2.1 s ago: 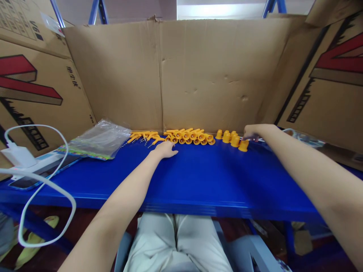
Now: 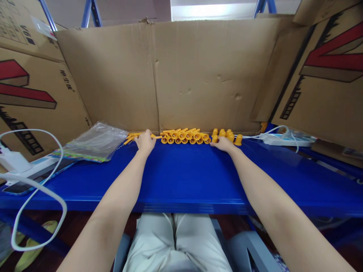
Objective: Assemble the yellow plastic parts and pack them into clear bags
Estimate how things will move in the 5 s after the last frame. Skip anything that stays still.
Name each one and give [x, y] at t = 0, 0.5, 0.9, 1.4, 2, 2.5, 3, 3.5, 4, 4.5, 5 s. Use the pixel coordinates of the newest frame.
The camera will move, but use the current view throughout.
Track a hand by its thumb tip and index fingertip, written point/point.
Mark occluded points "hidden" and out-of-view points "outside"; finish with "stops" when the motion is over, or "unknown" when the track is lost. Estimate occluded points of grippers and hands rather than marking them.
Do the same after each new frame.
yellow bell-shaped plastic sleeve: [214, 139] [215, 139] [214, 139] [217, 134] [191, 147] [194, 145] [188, 146] stops
yellow T-handle corkscrew: [153, 137] [157, 141] [159, 140] [162, 137] [167, 145] [169, 147] stops
left hand: [152, 138]/[152, 135] [157, 134]/[158, 134] [162, 143]/[158, 144] [165, 137]/[161, 138] [169, 149]/[168, 145] [167, 150]/[167, 147] [171, 151]/[171, 148] [170, 150]/[171, 146] [170, 149]/[170, 146] [170, 149]/[170, 146] [173, 149]/[170, 145]
right hand: [210, 143]/[214, 143] [210, 143]/[214, 143] [210, 143]/[214, 143] [213, 138]/[218, 136] [194, 151]/[190, 147] [196, 149]/[193, 145] [188, 149]/[186, 145] [187, 150]/[185, 147] [188, 146]/[190, 146] [188, 138]/[189, 147] [187, 140]/[191, 147]

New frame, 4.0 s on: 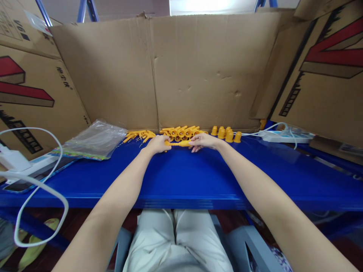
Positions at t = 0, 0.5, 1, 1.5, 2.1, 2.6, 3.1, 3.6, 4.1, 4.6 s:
right hand: [187, 144]/[189, 144] [188, 136]/[189, 145] [186, 138]/[190, 145] [187, 136]/[189, 147] [186, 145]/[187, 141] [186, 145]/[188, 142] [185, 138]/[190, 147] [186, 135]/[189, 147] [184, 142]/[189, 145] [185, 139]/[188, 145]

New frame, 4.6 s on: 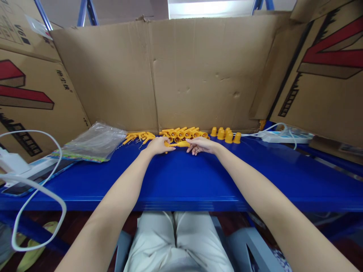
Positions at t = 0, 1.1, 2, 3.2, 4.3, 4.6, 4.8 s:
yellow bell-shaped plastic sleeve: [183, 144] [173, 125] [173, 134] stops
yellow T-handle corkscrew: [170, 144] [165, 123] [167, 129] stops
right hand: [184, 140]/[187, 146] [172, 129]/[168, 122] [181, 128]/[179, 123] [215, 132]/[211, 129] [211, 138]/[211, 136] [212, 140]/[212, 138] [212, 141]/[213, 139]

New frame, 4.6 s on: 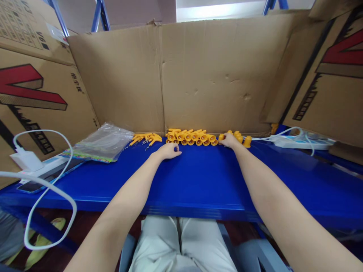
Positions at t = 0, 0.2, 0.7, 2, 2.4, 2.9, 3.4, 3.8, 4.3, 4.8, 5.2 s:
yellow bell-shaped plastic sleeve: [222, 138] [223, 139] [224, 140] [224, 140] [225, 140] [216, 128] [189, 143] [186, 149] [186, 149] [185, 146] [190, 145]
yellow T-handle corkscrew: [155, 138] [155, 138] [155, 138] [152, 130] [157, 124] [157, 127] [164, 130] [165, 131] [164, 130] [168, 131] [174, 137]
left hand: [181, 153]/[179, 152] [180, 153]/[178, 152] [180, 153]/[178, 152] [157, 142]/[157, 134] [159, 133]/[158, 127] [162, 135]/[161, 129] [169, 135]/[170, 130] [171, 134]/[173, 131] [171, 132]/[171, 127] [174, 133]/[174, 130] [173, 127]/[178, 134]
right hand: [220, 143]/[220, 141] [220, 144]/[221, 142] [220, 146]/[222, 144] [219, 145]/[222, 143] [219, 145]/[222, 143] [212, 129]/[211, 125] [189, 147]/[188, 145] [185, 154]/[184, 151] [184, 152]/[184, 150] [183, 150]/[182, 147] [187, 149]/[185, 146]

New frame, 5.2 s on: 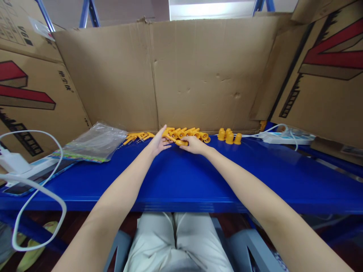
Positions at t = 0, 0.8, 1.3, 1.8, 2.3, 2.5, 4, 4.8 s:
yellow T-handle corkscrew: [167, 135] [169, 141] [170, 145] [169, 144] [168, 145] [169, 145] [169, 144] [171, 143]
left hand: [166, 126]/[171, 133] [171, 141]/[169, 141] [170, 151]/[170, 144] [168, 150]/[169, 145] [168, 150]/[170, 146] [168, 151]/[170, 146] [169, 150]/[170, 145] [171, 147]/[171, 141]
right hand: [180, 147]/[179, 144] [184, 148]/[181, 144] [185, 147]/[182, 143] [185, 147]/[181, 143] [184, 147]/[180, 144] [184, 147]/[179, 144] [183, 148]/[183, 140] [182, 148]/[185, 149]

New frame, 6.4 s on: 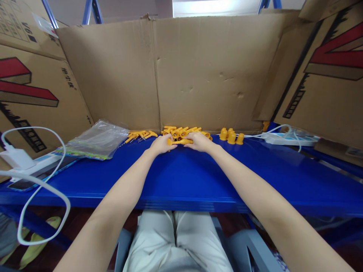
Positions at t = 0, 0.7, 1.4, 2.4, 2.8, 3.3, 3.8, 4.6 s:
yellow bell-shaped plastic sleeve: [187, 141] [187, 143] [188, 141] [179, 121] [172, 130] [172, 132] [171, 133] [177, 134]
yellow T-handle corkscrew: [172, 142] [172, 143] [172, 141] [170, 121] [166, 127] [171, 127] [174, 126] [174, 126]
left hand: [176, 146]/[173, 142] [175, 147]/[173, 142] [174, 145]/[174, 141] [164, 145]/[161, 140] [163, 145]/[157, 143] stops
right hand: [184, 145]/[184, 143] [185, 147]/[184, 143] [185, 146]/[185, 143] [177, 123]/[174, 118] [171, 133]/[172, 130] stops

